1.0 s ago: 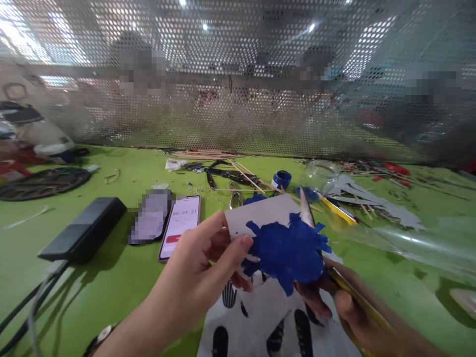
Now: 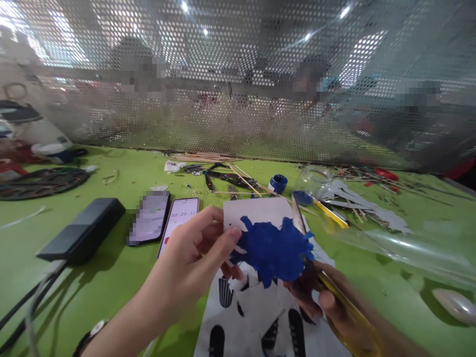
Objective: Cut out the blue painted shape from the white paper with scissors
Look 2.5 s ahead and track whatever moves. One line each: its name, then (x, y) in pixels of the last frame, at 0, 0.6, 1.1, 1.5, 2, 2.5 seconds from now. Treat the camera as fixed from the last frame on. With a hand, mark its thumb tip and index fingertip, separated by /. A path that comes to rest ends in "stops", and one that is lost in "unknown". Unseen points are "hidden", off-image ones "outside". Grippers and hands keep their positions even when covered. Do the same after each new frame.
white paper with blue painted shape: (268, 240) (256, 238) (246, 237) (254, 239) (247, 240) (240, 244)
scissors with yellow and red handles: (314, 268) (306, 274) (301, 281) (307, 279) (302, 281) (298, 284)
left hand: (246, 226)/(238, 246) (238, 223)/(227, 227) (226, 210)/(216, 215) (233, 215)/(220, 219) (229, 214)/(221, 219) (223, 212)/(220, 221)
right hand: (322, 296)/(285, 289) (321, 305)/(282, 293) (318, 313)/(282, 305) (326, 316)/(283, 308) (328, 322)/(283, 318) (323, 325)/(281, 303)

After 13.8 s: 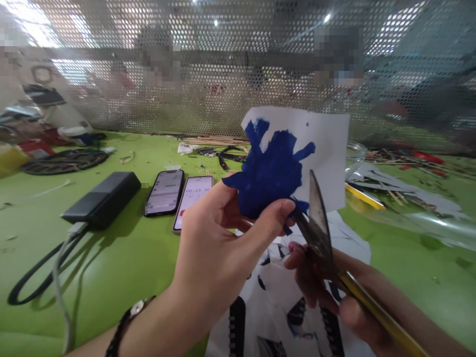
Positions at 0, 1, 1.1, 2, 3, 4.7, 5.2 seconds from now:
white paper with blue painted shape: (289, 167) (279, 176) (277, 178) (298, 169) (286, 174) (287, 186) (311, 212)
left hand: (295, 199)/(280, 213) (290, 206)/(285, 225) (289, 208)/(284, 225) (290, 203)/(280, 241) (289, 198)/(288, 241) (283, 173)/(271, 204) (319, 222)/(292, 252)

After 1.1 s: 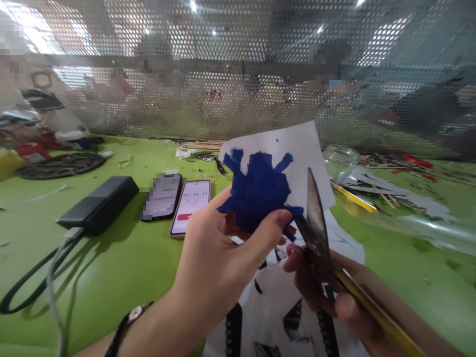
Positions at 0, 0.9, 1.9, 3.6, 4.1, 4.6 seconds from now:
white paper with blue painted shape: (272, 182) (292, 174) (280, 178) (281, 190) (305, 215) (302, 210)
scissors with yellow and red handles: (323, 260) hidden (320, 260) hidden hidden (361, 248)
left hand: (283, 211)/(278, 228) (284, 206)/(275, 243) (284, 201)/(283, 243) (277, 178)/(266, 207) (312, 225)/(287, 254) (308, 222)/(286, 258)

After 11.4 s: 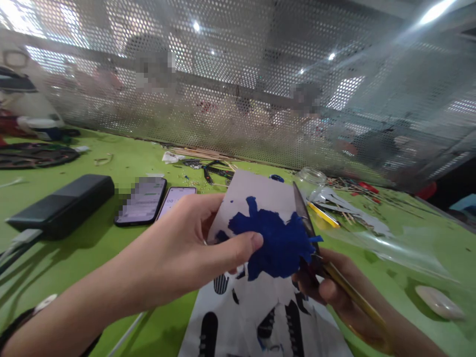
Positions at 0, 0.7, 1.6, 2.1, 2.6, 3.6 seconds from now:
white paper with blue painted shape: (265, 228) (253, 200) (257, 203) (260, 210) (248, 199) (244, 189)
scissors with yellow and red handles: (315, 258) (297, 264) (288, 270) (286, 277) (298, 264) (295, 258)
left hand: (256, 251)/(245, 257) (260, 201)/(242, 212) (252, 182)/(226, 200) (240, 179)/(210, 194) (272, 233)/(256, 257) (260, 224)/(236, 225)
right hand: (317, 283)/(289, 284) (298, 292)/(276, 281) (294, 302)/(271, 306) (283, 314)/(274, 324) (292, 286)/(280, 300) (294, 281)/(276, 280)

